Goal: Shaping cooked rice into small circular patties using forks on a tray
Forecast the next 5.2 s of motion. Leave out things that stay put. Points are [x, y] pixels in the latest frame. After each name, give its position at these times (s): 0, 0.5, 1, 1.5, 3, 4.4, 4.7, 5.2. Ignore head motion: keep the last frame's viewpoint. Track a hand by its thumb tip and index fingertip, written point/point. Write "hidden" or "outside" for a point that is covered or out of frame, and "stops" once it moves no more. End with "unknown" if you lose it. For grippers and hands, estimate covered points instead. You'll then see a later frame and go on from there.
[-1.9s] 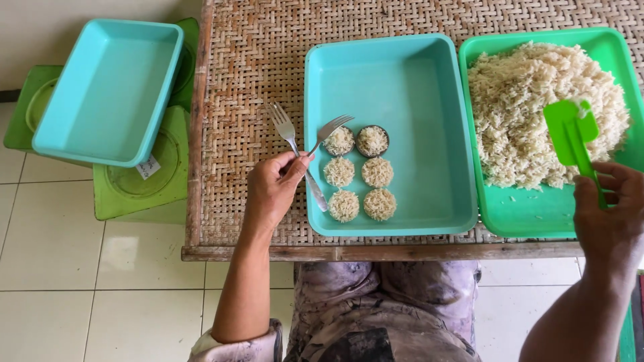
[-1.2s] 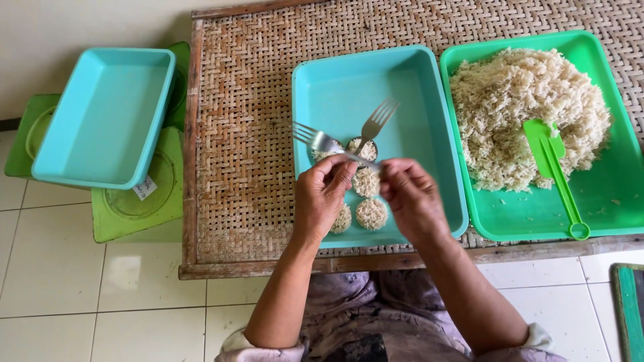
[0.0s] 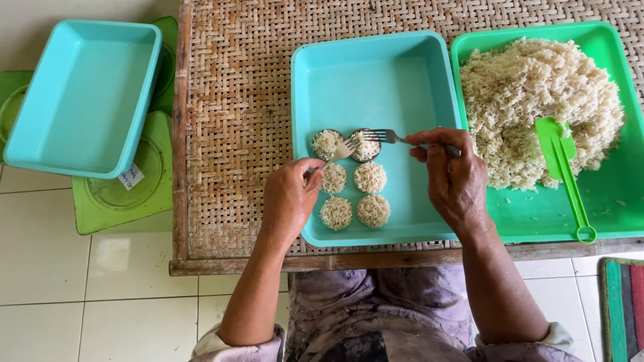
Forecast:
silver metal fork: [412, 142] [415, 144] [396, 153] [401, 140] [407, 161] [407, 172] [404, 161] [407, 176]
silver metal fork: [323, 167] [319, 173] [315, 177] [319, 171] [314, 190] [316, 193] [314, 182] [319, 196]
left hand: [318, 174]/[320, 166] [315, 176]/[318, 169] [315, 181]/[317, 174] [317, 176]/[319, 170] [311, 196]/[314, 188] [315, 200]/[316, 192] [314, 188]/[314, 182] [317, 202]/[318, 194]
right hand: [433, 142]/[424, 140] [436, 143]/[427, 142] [413, 152]/[403, 150] [420, 142]/[411, 141] [434, 156]/[421, 156] [431, 169]/[418, 170] [426, 159]/[416, 160] [431, 174]/[421, 177]

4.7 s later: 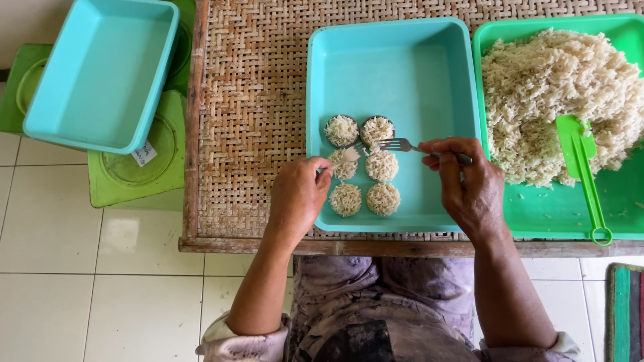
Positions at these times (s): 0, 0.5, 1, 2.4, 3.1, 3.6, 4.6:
silver metal fork: [425, 150] [427, 166] [426, 170] [415, 163] [423, 151] [431, 136] [429, 132]
silver metal fork: [328, 168] [332, 182] [330, 182] [336, 183] [337, 173] [334, 154] [347, 148]
left hand: [327, 174]/[328, 168] [330, 188]/[331, 180] [328, 187]/[330, 180] [333, 188]/[335, 182] [333, 180]/[334, 171] [332, 160]/[333, 153] [343, 153]/[346, 147]
right hand: [448, 150]/[437, 150] [452, 165]/[441, 168] [452, 170]/[442, 171] [439, 163]/[427, 162] [445, 152]/[433, 153] [456, 134]/[444, 132] [449, 135]/[440, 135]

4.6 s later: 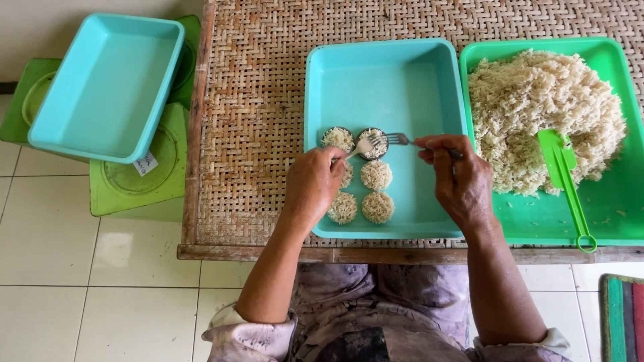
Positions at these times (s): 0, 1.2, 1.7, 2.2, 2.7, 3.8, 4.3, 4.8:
silver metal fork: [419, 144] [400, 143] [407, 133] [400, 136] [415, 135] [409, 134] [397, 137] [399, 144]
silver metal fork: [342, 159] [325, 159] [325, 157] [329, 154] [333, 157] [334, 153] [328, 157] [321, 162]
left hand: [338, 164]/[341, 158] [324, 166]/[328, 160] [325, 162]/[328, 157] [329, 160]/[331, 155] [331, 162]/[333, 157] [333, 157]/[334, 153] [327, 163]/[329, 159] [320, 168]/[322, 163]
right hand: [437, 147]/[428, 146] [418, 143]/[408, 145] [426, 134]/[416, 135] [419, 138]/[410, 139] [433, 136]/[424, 136] [429, 136]/[419, 136] [413, 141]/[404, 141] [416, 145]/[406, 147]

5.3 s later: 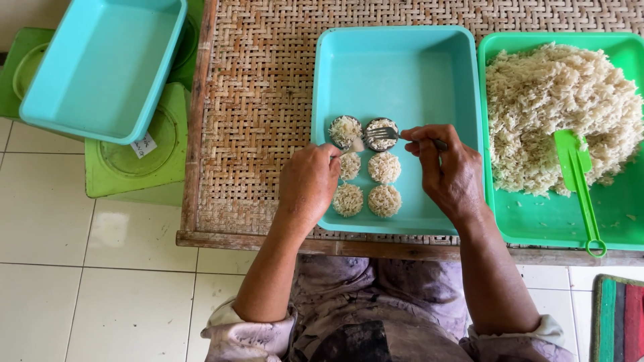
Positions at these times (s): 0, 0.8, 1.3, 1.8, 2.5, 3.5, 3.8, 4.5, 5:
silver metal fork: [408, 138] [420, 137] [428, 131] [425, 128] [433, 133] [391, 119] [388, 127] [378, 125] [392, 125]
silver metal fork: [335, 156] [340, 151] [343, 147] [344, 148] [352, 151] [310, 152] [317, 145] [318, 144] [314, 150]
left hand: [334, 162]/[336, 156] [339, 157]/[341, 152] [343, 152]/[345, 149] [343, 150]/[345, 147] [351, 153]/[352, 149] [306, 156]/[309, 150] [312, 149]/[314, 143] [315, 148]/[315, 141] [311, 154]/[313, 148]
right hand: [425, 138]/[414, 139] [437, 137]/[427, 139] [448, 134]/[438, 133] [440, 132]/[429, 131] [453, 135]/[442, 134] [410, 117]/[401, 117] [407, 127]/[396, 127] [392, 127]/[382, 125] [411, 127]/[400, 128]

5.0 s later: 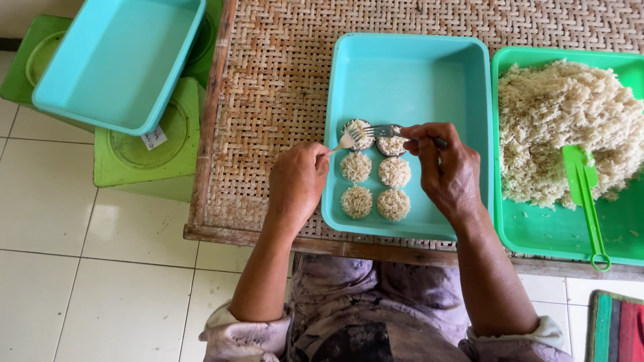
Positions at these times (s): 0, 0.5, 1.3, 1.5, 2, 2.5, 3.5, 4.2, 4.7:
silver metal fork: [408, 135] [402, 139] [382, 144] [388, 142] [390, 143] [394, 125] [390, 129] [376, 132] [391, 133]
silver metal fork: [326, 155] [322, 162] [317, 164] [318, 161] [324, 163] [319, 152] [317, 158] stops
left hand: [323, 159]/[325, 153] [318, 166]/[320, 160] [314, 167]/[317, 161] [314, 166]/[316, 160] [320, 167]/[321, 161] [316, 157]/[319, 152] [316, 163]/[317, 157] stops
right hand: [425, 138]/[416, 139] [419, 139]/[408, 138] [399, 146]/[388, 143] [405, 146]/[394, 144] [410, 146]/[399, 145] [412, 128]/[401, 127] [405, 132]/[395, 132] [393, 136]/[382, 134] [409, 137]/[397, 136]

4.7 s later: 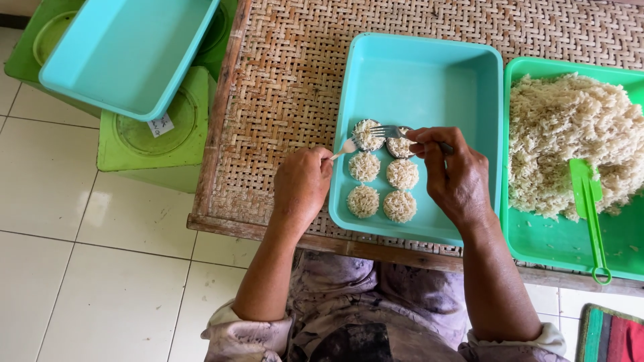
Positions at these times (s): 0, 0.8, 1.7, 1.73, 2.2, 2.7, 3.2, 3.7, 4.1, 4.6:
silver metal fork: [411, 137] [405, 141] [399, 131] [399, 131] [396, 123] [412, 129] [395, 137] [398, 143] [410, 134] [412, 144]
silver metal fork: [329, 159] [333, 158] [332, 149] [332, 147] [333, 144] [331, 151] [328, 155] [329, 157] [332, 159] [336, 160]
left hand: [327, 164]/[328, 157] [328, 164]/[330, 157] [327, 153]/[329, 148] [328, 153]/[330, 148] [329, 148]/[332, 144] [327, 156]/[329, 151] [324, 160]/[326, 154] [326, 162]/[327, 158] [328, 164]/[330, 159] [332, 163]/[334, 158]
right hand: [428, 141]/[417, 140] [422, 145]/[410, 143] [415, 134]/[406, 133] [414, 134]/[405, 133] [414, 126]/[404, 123] [431, 131]/[420, 130] [409, 143]/[398, 140] [413, 147]/[402, 143] [426, 136]/[414, 137] [433, 145]/[422, 145]

